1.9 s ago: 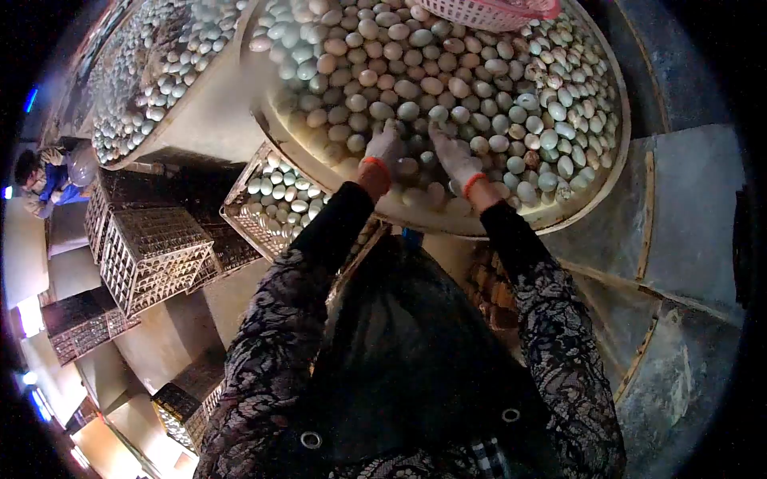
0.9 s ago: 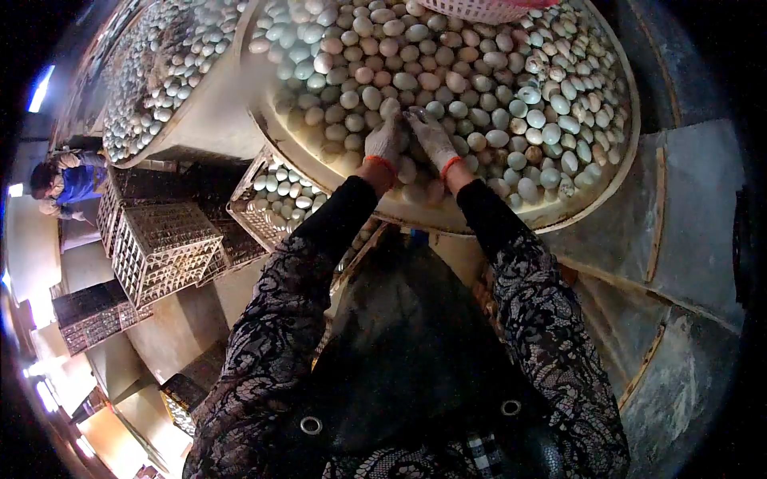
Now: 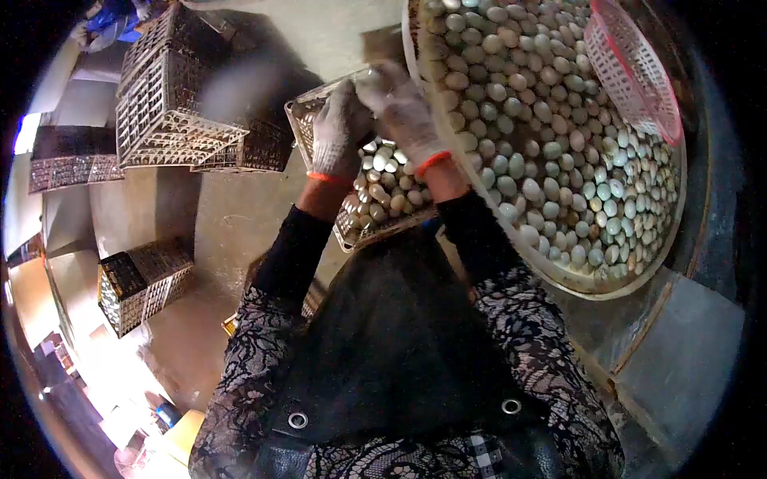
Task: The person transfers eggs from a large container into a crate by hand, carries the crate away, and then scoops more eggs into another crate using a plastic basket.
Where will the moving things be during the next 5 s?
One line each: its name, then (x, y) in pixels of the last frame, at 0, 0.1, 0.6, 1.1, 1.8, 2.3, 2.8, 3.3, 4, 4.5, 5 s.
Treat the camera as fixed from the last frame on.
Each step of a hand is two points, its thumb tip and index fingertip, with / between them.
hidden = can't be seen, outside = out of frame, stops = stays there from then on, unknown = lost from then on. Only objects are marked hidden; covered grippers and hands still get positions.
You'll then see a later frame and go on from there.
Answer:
handful of duck eggs: (366, 96) (349, 104) (368, 104) hidden hidden hidden hidden hidden hidden hidden hidden
handful of duck eggs: hidden hidden hidden hidden (501, 164) (532, 154) (347, 103) (329, 106) hidden hidden hidden
left hand: (363, 97)/(357, 98) (351, 102)/(355, 106) (370, 121)/(365, 111) (437, 110)/(440, 92) (523, 140)/(501, 137) (536, 133)/(528, 124) (356, 102)/(349, 92) (324, 102)/(322, 96) (510, 118)/(510, 99) (525, 127)/(509, 117) (539, 127)/(521, 123)
right hand: (362, 98)/(360, 75) (352, 99)/(352, 89) (369, 112)/(373, 96) (494, 170)/(491, 159) (507, 137)/(499, 141) (537, 143)/(535, 135) (349, 103)/(348, 94) (327, 120)/(328, 109) (535, 187)/(544, 167) (522, 153)/(523, 127) (523, 141)/(522, 133)

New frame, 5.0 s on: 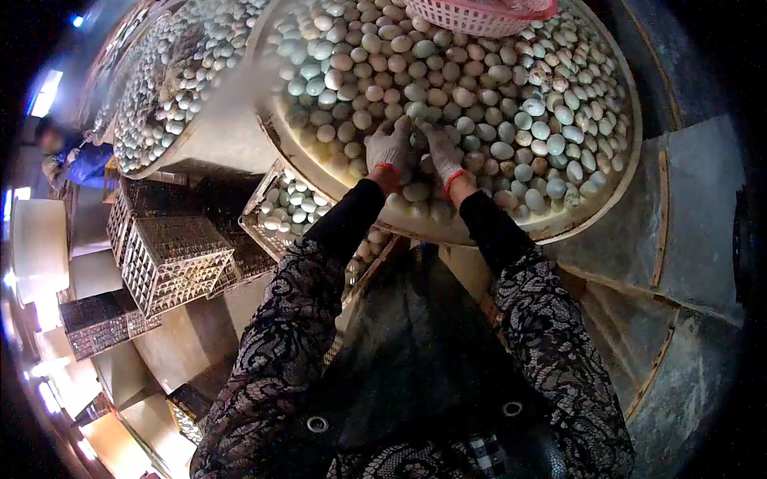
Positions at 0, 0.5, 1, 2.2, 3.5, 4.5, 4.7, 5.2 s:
handful of duck eggs: (417, 148) (413, 132) (283, 193) hidden hidden hidden hidden hidden
handful of duck eggs: hidden hidden hidden hidden (413, 162) (285, 244) (327, 247) (358, 238)
left hand: (405, 118)/(399, 123) (395, 102)/(399, 106) (243, 183)/(257, 173) (303, 210)/(301, 196) (408, 129)/(412, 136) (273, 228)/(271, 217) (310, 230)/(316, 230) (354, 228)/(348, 225)
right hand: (418, 134)/(418, 126) (422, 118)/(416, 103) (290, 188)/(286, 161) (369, 222)/(365, 203) (416, 153)/(411, 149) (273, 224)/(278, 215) (323, 242)/(316, 234) (361, 235)/(361, 225)

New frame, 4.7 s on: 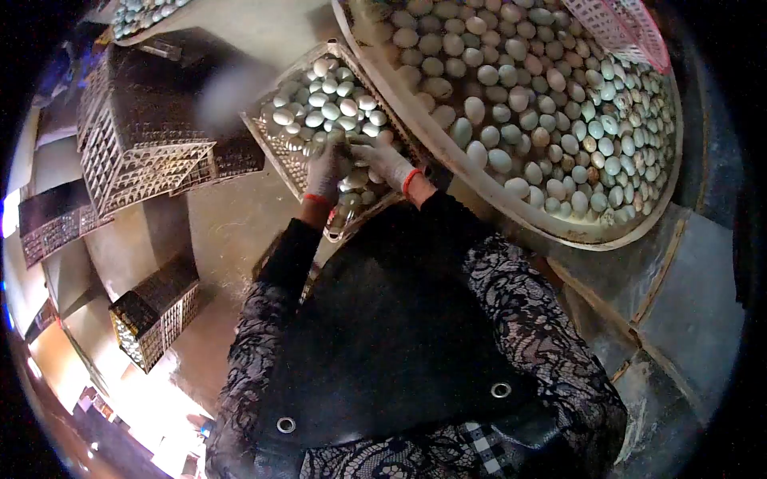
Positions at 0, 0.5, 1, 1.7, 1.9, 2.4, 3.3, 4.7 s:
handful of duck eggs: (354, 165) (381, 164) hidden hidden hidden hidden hidden hidden
single duck egg: hidden hidden (459, 89) (291, 189) (266, 296) hidden hidden hidden
handful of duck eggs: hidden hidden hidden hidden hidden hidden (497, 140) (501, 101)
left hand: (343, 140)/(344, 141) (381, 152)/(370, 147) (467, 97)/(466, 89) (287, 183)/(288, 168) (249, 294)/(255, 291) (205, 211)/(198, 199) (503, 136)/(492, 104) (493, 69)/(494, 54)
right hand: (350, 159)/(342, 147) (388, 163)/(388, 151) (474, 107)/(479, 108) (335, 157)/(313, 141) (329, 188)/(321, 175) (552, 140)/(550, 127) (513, 141)/(508, 127) (524, 96)/(511, 72)

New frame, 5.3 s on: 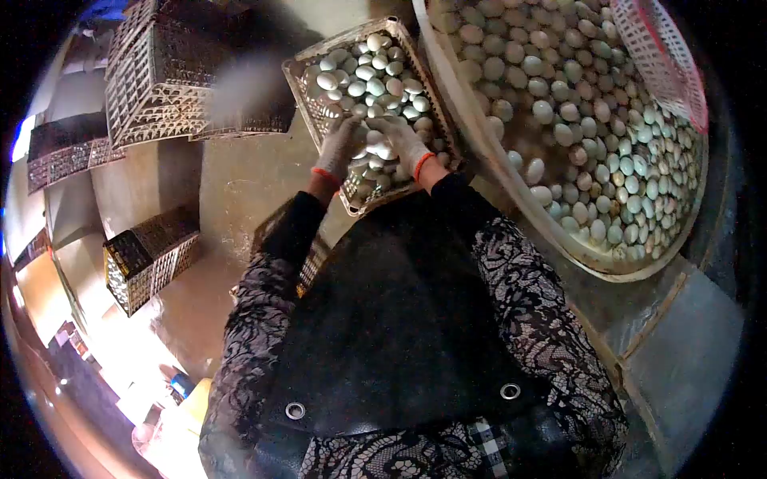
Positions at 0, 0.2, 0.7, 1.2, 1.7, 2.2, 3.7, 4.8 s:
handful of duck eggs: hidden hidden hidden hidden (534, 122) (550, 124) (408, 117) hidden
left hand: (358, 121)/(363, 116) (370, 127)/(370, 122) (351, 128)/(349, 109) (540, 104)/(540, 83) (549, 99)/(537, 87) (561, 101)/(548, 105) (409, 103)/(406, 96) (414, 146)/(422, 123)
right hand: (373, 119)/(367, 114) (370, 135)/(372, 127) (388, 155)/(390, 145) (576, 176)/(586, 147) (550, 123)/(546, 101) (560, 116)/(559, 96) (404, 115)/(421, 98) (425, 168)/(428, 155)

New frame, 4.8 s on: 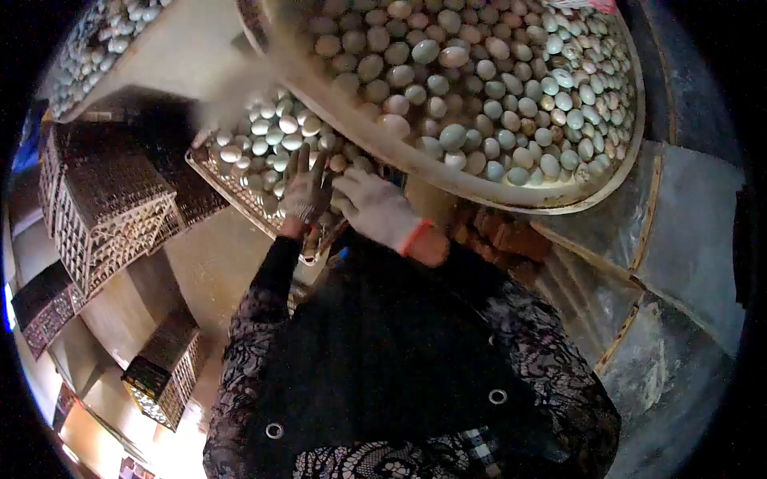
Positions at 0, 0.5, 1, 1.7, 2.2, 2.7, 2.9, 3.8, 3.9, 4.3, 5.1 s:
handful of duck eggs: hidden hidden (434, 99) (437, 95) (448, 89) (274, 191) (296, 223) (298, 212) hidden hidden hidden
left hand: (331, 176)/(327, 152) (399, 95)/(403, 86) (425, 84)/(426, 77) (443, 67)/(438, 73) (453, 60)/(455, 57) (245, 176)/(256, 161) (274, 207)/(288, 204) (305, 231)/(281, 216) (309, 225)/(293, 203) (315, 216)/(293, 194) (319, 234)/(304, 208)
right hand: (341, 201)/(339, 185) (463, 113)/(460, 90) (471, 66)/(441, 76) (449, 73)/(431, 68) (457, 114)/(461, 64) (283, 152)/(268, 163) (287, 201)/(280, 197) (316, 222)/(318, 201) (322, 216)/(312, 197) (323, 233)/(313, 208) (335, 220)/(325, 209)

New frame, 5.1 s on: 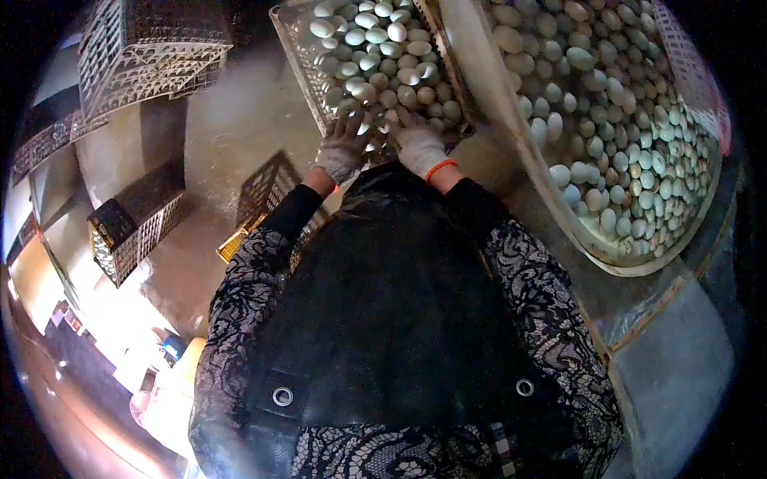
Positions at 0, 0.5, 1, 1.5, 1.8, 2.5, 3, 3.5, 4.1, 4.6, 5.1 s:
handful of duck eggs: hidden hidden hidden (543, 86) (553, 89) (574, 88) (546, 20) (365, 13) outside outside hidden
left hand: (371, 150)/(372, 118) (411, 111)/(418, 91) (557, 44)/(551, 42) (570, 52)/(554, 60) (591, 69)/(561, 54) (610, 62)/(581, 39) outside outside outside (407, 16)/(404, 1) (338, 24)/(339, 17)
right hand: (396, 145)/(391, 129) (468, 152)/(466, 121) (596, 107)/(578, 95) (566, 71)/(550, 64) (563, 78)/(560, 64) (579, 71)/(570, 56) outside (363, 7)/outside outside outside outside

